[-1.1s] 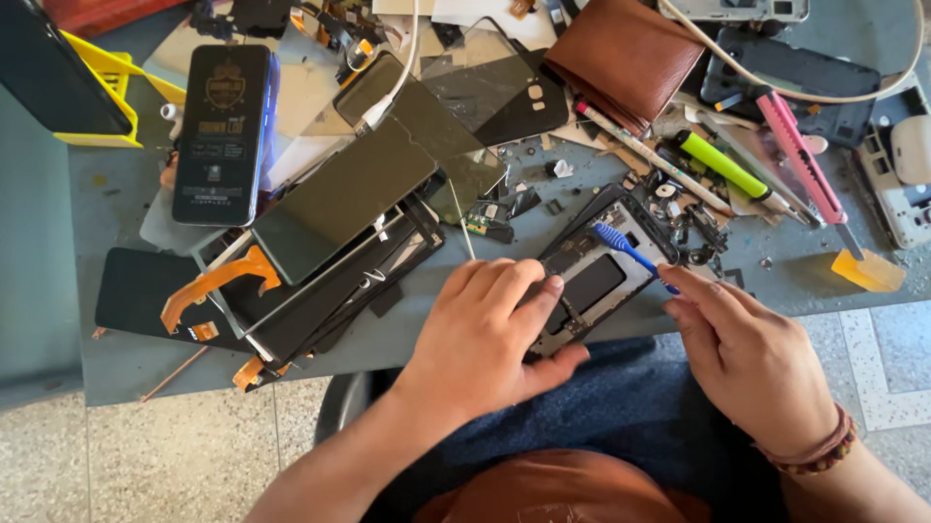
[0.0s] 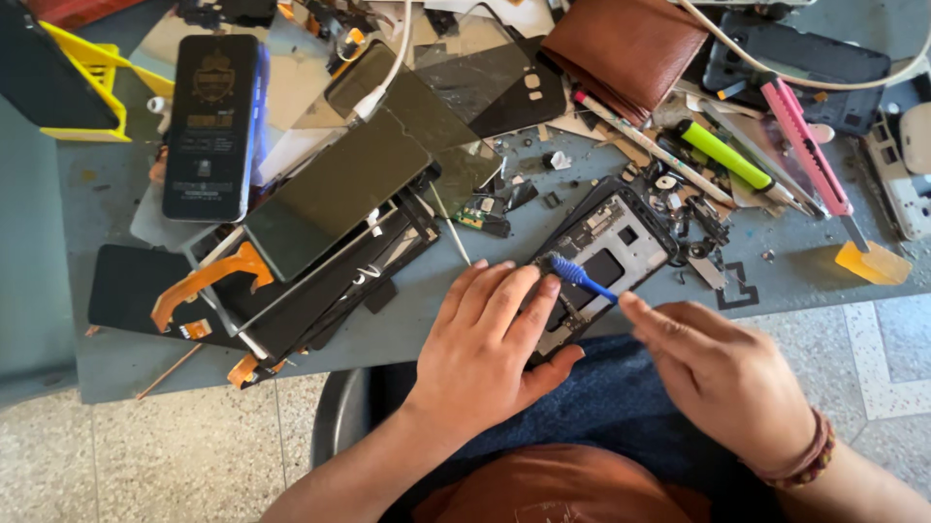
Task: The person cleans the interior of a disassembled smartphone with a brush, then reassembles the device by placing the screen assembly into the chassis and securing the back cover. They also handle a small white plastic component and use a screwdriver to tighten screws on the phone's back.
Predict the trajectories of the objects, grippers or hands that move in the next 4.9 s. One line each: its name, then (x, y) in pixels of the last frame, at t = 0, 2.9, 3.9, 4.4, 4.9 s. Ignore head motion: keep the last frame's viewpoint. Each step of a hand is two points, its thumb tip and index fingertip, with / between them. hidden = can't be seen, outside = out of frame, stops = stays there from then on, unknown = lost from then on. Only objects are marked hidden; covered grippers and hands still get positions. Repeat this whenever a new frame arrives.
blue and pink toothbrush: (612, 296) (635, 264) (641, 259) (670, 239) (629, 286)
right hand: (654, 340)/(627, 292) (656, 304)/(649, 262) (661, 297)/(653, 257) (684, 283)/(677, 242) (672, 315)/(650, 271)

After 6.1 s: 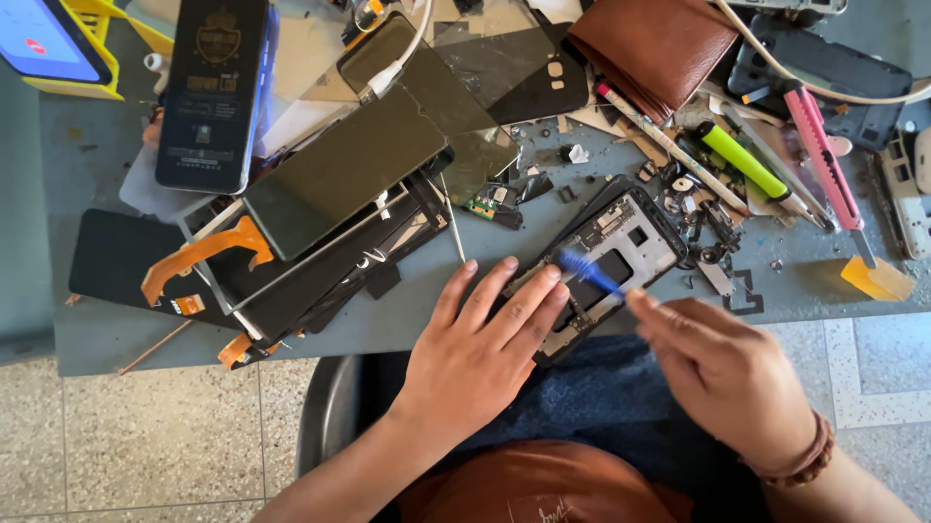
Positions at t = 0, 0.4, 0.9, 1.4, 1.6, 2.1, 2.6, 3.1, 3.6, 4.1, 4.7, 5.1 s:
blue and pink toothbrush: (621, 293) (658, 256) (622, 290) (636, 272) (656, 260) (646, 320) (642, 336) (646, 338) (619, 315) (624, 282) (628, 281) (777, 202)
left hand: (527, 350)/(557, 288) (527, 347)/(556, 290) (525, 355)/(555, 292) (527, 350)/(557, 290) (525, 351)/(556, 290) (529, 344)/(554, 282) (529, 348)/(554, 281) (542, 343)/(548, 322) (535, 348)/(586, 316) (546, 346)/(586, 312) (549, 365)/(579, 315) (543, 365)/(575, 315)
right hand: (670, 326)/(647, 288) (681, 314)/(661, 273) (662, 329)/(641, 284) (672, 314)/(654, 268) (679, 314)/(659, 267) (685, 351)/(666, 316) (689, 362)/(660, 330) (693, 366)/(664, 331) (671, 345)/(640, 313) (668, 321)/(641, 282) (680, 312)/(654, 270) (785, 254)/(796, 230)

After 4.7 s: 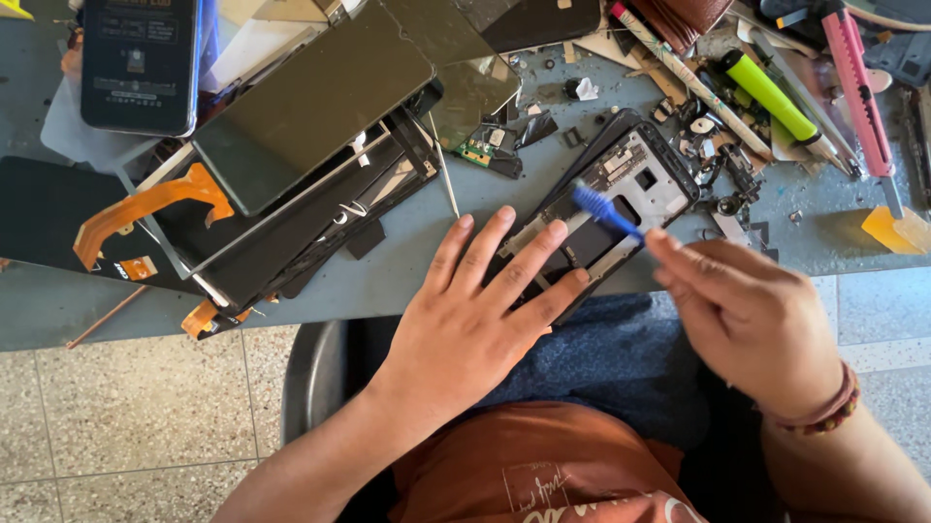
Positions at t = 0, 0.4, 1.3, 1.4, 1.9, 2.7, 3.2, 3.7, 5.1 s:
blue and pink toothbrush: (640, 235) (811, 142) (836, 67) stops
green screwdriver: (775, 102) (775, 102) (775, 102) (774, 94) (795, 86) (770, 176) (762, 166) (771, 167) (771, 167)
left hand: (545, 326)/(578, 274) (539, 327)/(574, 274) (545, 334)/(571, 275) (546, 332)/(571, 275) (549, 335)/(562, 263) (563, 336)/(557, 247) (552, 326)/(552, 261) (526, 399)/(535, 384) (522, 374)/(518, 364)
right hand: (684, 270)/(660, 224) (797, 206)/(811, 180) (805, 124)/(806, 106) (794, 134)/(798, 118) (793, 134)/(810, 97) (741, 204)/(763, 167) (742, 196)/(757, 174) (762, 185)/(777, 159) unknown

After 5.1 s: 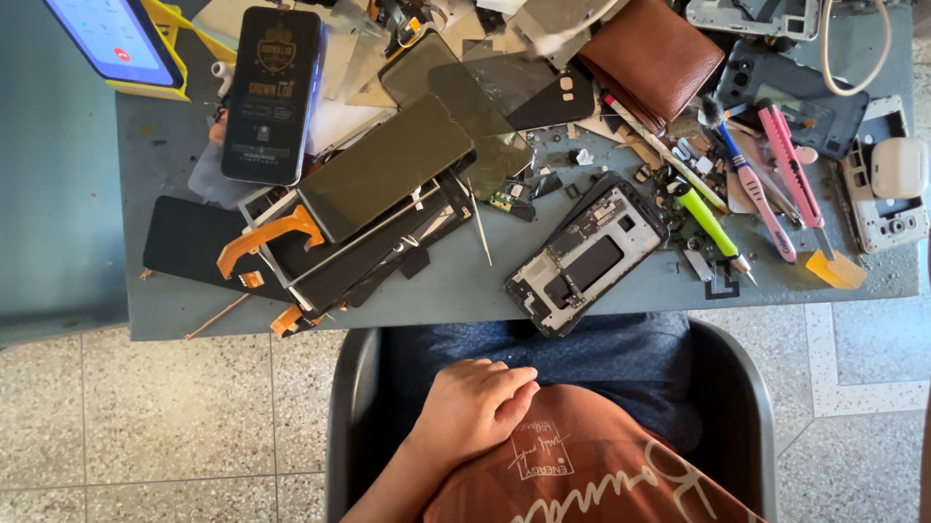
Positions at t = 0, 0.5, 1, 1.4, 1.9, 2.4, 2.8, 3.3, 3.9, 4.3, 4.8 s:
phone screen with orange flex cable: (386, 169) (386, 169) (386, 169) (386, 169) (386, 169) (386, 169) (386, 169) (386, 169) (410, 150) (386, 161) (386, 161)
tinted glass panel: (482, 126) (482, 126) (482, 126) (482, 126) (482, 126) (483, 126) (570, 96) (590, 239) (592, 238) (560, 224) (636, 225)
white charging cable: hidden hidden (639, 18) (780, 35) (793, 89) (802, 110) stops
left hand: (532, 388)/(529, 378) (524, 383)/(520, 373) (524, 378)/(522, 368) (520, 379)/(518, 367) (521, 381)/(521, 369) (526, 384)/(527, 364) (504, 353)/(505, 334) (439, 212)/(424, 166) (431, 210)/(386, 120) (454, 240)/(449, 172) (488, 225)/(491, 202)

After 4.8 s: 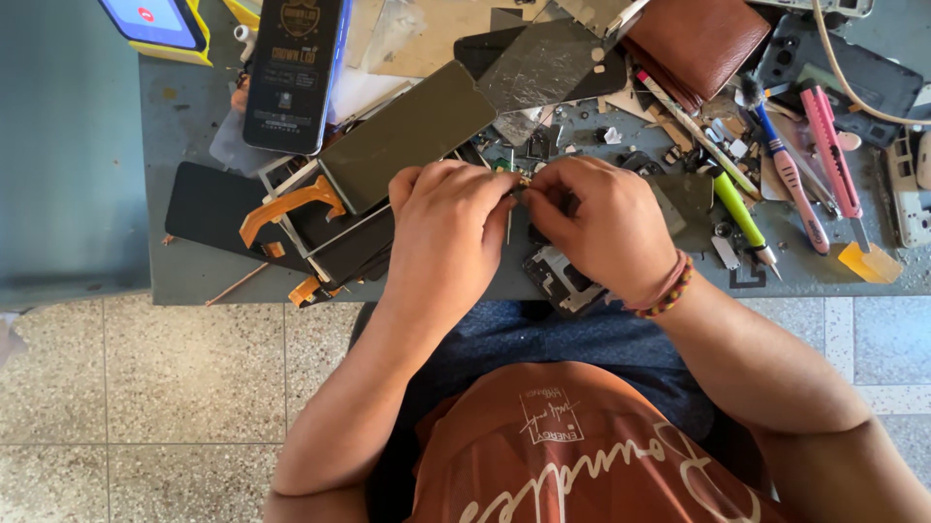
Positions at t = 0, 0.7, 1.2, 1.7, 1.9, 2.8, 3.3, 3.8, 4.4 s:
phone screen with orange flex cable: (406, 135) (406, 135) (406, 135) (420, 120) (416, 117) (649, 240) (635, 225) stops
tinted glass panel: (662, 208) (593, 225) (585, 222) (625, 221) (628, 222) (611, 201) hidden hidden hidden
left hand: (508, 203)/(512, 180) (501, 219)/(508, 203) (490, 221)/(485, 180) (428, 168)/(393, 90) (425, 165)/(382, 59) (667, 328)/(708, 273) (557, 290)/(536, 283) (581, 286)/(566, 266) (556, 290)/(549, 269)
right hand: (530, 202)/(538, 189) (608, 181)/(611, 178) (610, 223)/(615, 200) (635, 273)/(634, 252) (660, 269)/(660, 250) (686, 297)/(697, 238) (660, 271)/(664, 218) (648, 270)/(652, 219) (621, 120)/(597, 106)

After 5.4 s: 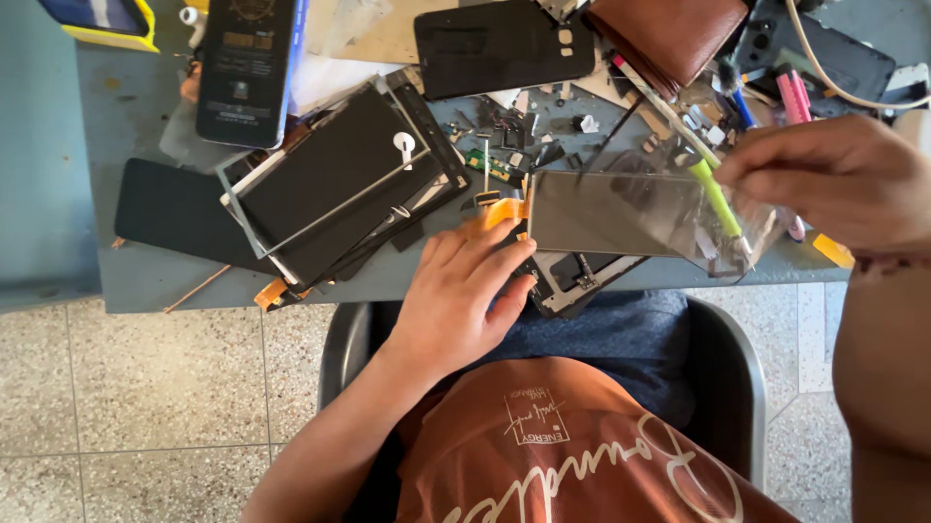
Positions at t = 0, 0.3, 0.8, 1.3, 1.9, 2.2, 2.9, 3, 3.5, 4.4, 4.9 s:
phone screen with orange flex cable: (614, 214) (614, 214) (614, 214) (614, 214) (614, 214) hidden hidden hidden hidden (581, 164) (557, 147)
scratched translucent film: (698, 196) (620, 196) (623, 219) (623, 219) (623, 219) hidden hidden hidden hidden hidden hidden
black phone back cover: (503, 48) (503, 48) (503, 48) (502, 52) (625, 147) (622, 217) (615, 218) (617, 219) (628, 220) (606, 154) (582, 132)
left hand: (525, 283)/(526, 247) (527, 280)/(530, 251) (532, 275)/(535, 251) (530, 271)/(530, 249) (527, 270)/(530, 250) (531, 271)/(524, 249) (534, 270)/(508, 236) (544, 268)/(522, 218) (599, 278)/(599, 165) (565, 228)/(510, 136) (559, 213)/(501, 136)
right hand: (751, 189)/(718, 180) (658, 204)/(651, 178) (609, 160)/(612, 135) (522, 107)/(493, 4) (664, 206)/(640, 123) (661, 273)/(643, 227) (630, 298)/(624, 246) (637, 291)/(629, 212) (657, 260)/(628, 189) (569, 260)/(562, 252) (725, 219)/(707, 216)

